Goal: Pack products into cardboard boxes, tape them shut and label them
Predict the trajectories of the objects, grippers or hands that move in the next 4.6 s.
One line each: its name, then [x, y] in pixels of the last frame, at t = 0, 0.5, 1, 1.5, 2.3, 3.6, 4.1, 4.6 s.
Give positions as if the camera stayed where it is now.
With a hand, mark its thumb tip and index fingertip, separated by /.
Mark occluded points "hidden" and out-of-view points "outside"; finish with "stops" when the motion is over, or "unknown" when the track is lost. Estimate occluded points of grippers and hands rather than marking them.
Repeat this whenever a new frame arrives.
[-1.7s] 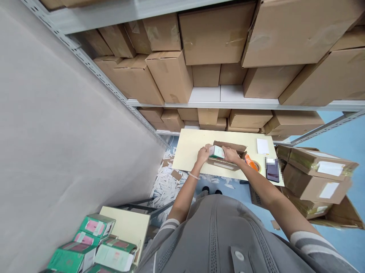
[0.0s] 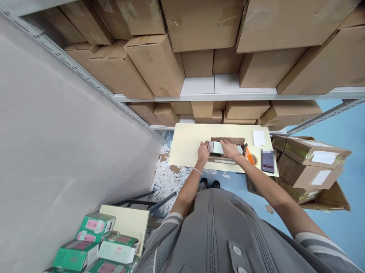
green and white product box: [223, 149] [222, 152] [219, 153] [215, 156] stops
small brown cardboard box with white label: [226, 152] [224, 152] [223, 155] [222, 154] [216, 151] stops
left hand: [207, 150]/[210, 147] [204, 149]/[207, 149] [204, 152]/[208, 149] [206, 150]/[208, 148] [209, 159]/[205, 148] [205, 161]/[204, 148] [202, 152]/[201, 144] [201, 151]/[195, 140]

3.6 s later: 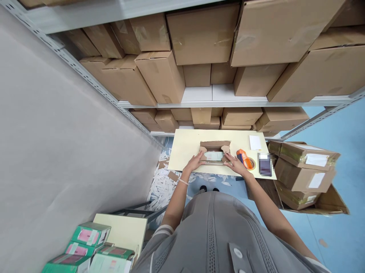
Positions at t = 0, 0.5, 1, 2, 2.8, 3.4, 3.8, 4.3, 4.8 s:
orange and blue tape dispenser: [246, 160] [246, 160] [246, 160] [246, 160] [246, 160] [245, 158] [244, 161] [240, 154] [226, 152]
left hand: [205, 164]/[204, 151] [201, 155]/[201, 148] [201, 154]/[195, 144] [202, 153]/[209, 143] [208, 161]/[209, 152] [212, 161]/[211, 152] [213, 161]/[211, 152] [211, 156]/[213, 151] [213, 150]/[215, 149]
right hand: [224, 163]/[223, 153] [228, 155]/[228, 149] [227, 154]/[231, 148] [230, 150]/[223, 141] [221, 161]/[221, 150] [237, 160]/[238, 154] [238, 165]/[241, 163] [244, 160]/[244, 157] [233, 157]/[229, 155]

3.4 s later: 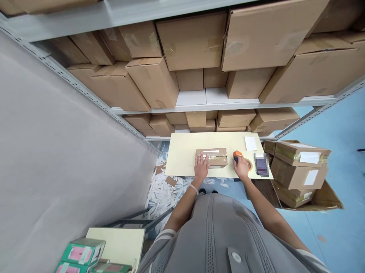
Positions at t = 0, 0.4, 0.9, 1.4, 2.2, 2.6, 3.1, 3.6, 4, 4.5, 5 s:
orange and blue tape dispenser: [241, 160] [241, 163] [237, 156] [222, 155] [221, 159] [219, 158] [217, 159] [215, 157] [218, 156] [263, 151] [252, 152]
left hand: [209, 164]/[207, 155] [210, 165]/[207, 155] [208, 159]/[209, 154] [209, 154]/[212, 152] [211, 155]/[211, 157] [210, 155]/[209, 157] [207, 150]/[210, 156] [207, 152]/[207, 155] [205, 152]/[202, 156] [193, 148]/[193, 154] [194, 152]/[189, 156]
right hand: [234, 162]/[235, 155] [236, 167]/[238, 165] [241, 161]/[240, 159] [229, 159]/[226, 158] [230, 163]/[226, 161] [228, 163]/[224, 160] [225, 162]/[222, 160] [223, 159]/[221, 158] [227, 155]/[224, 156] [262, 144]/[264, 146] unknown

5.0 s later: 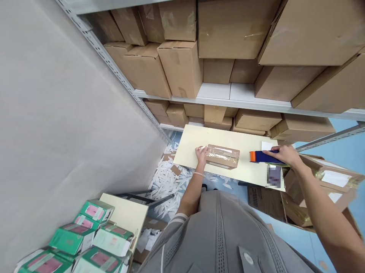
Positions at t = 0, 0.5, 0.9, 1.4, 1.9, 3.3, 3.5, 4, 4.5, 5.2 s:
small brown cardboard box with white label: [222, 157] [222, 157] [222, 157] [222, 156] [222, 156] [223, 155] [224, 155] [224, 154] [224, 148] [225, 151]
orange and blue tape dispenser: [271, 159] [259, 158] [257, 160] [251, 159] [251, 160] [248, 159] [249, 161] [248, 158] [248, 151] [251, 156]

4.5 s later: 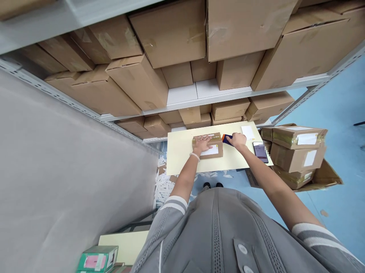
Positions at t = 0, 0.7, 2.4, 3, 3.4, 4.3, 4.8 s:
small brown cardboard box with white label: [208, 146] [208, 148] [198, 156] [199, 154] [201, 152] [205, 147] [207, 145]
orange and blue tape dispenser: [230, 140] [234, 144] [228, 154] [225, 157] [225, 155] [231, 170] [226, 159]
left hand: [213, 148]/[212, 137] [213, 152]/[213, 141] [192, 148]/[187, 151] [203, 165]/[201, 151] [207, 163]/[207, 149] unknown
right hand: [227, 137]/[233, 139] [233, 142]/[238, 143] [224, 147]/[228, 149] [229, 151]/[229, 155] [227, 156]/[228, 152] [235, 175]/[234, 167] [227, 162]/[228, 156]

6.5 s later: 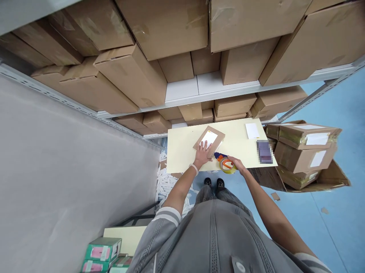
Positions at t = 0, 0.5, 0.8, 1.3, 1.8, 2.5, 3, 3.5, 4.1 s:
orange and blue tape dispenser: [226, 162] [223, 156] [225, 157] [232, 155] [240, 152] stops
left hand: [213, 161]/[212, 144] [209, 160]/[212, 143] [205, 152]/[212, 143] [209, 165]/[212, 143] [213, 156]/[212, 143] [199, 160]/[208, 151] [199, 158]/[197, 149] [197, 157]/[196, 151] [194, 152]/[196, 150]
right hand: [228, 156]/[226, 158] [217, 156]/[216, 155] [222, 156]/[221, 155] [234, 156]/[232, 152] [242, 158]/[236, 153] [238, 162]/[233, 155] [231, 153]/[232, 147] [223, 151]/[222, 147] [228, 149]/[225, 148]

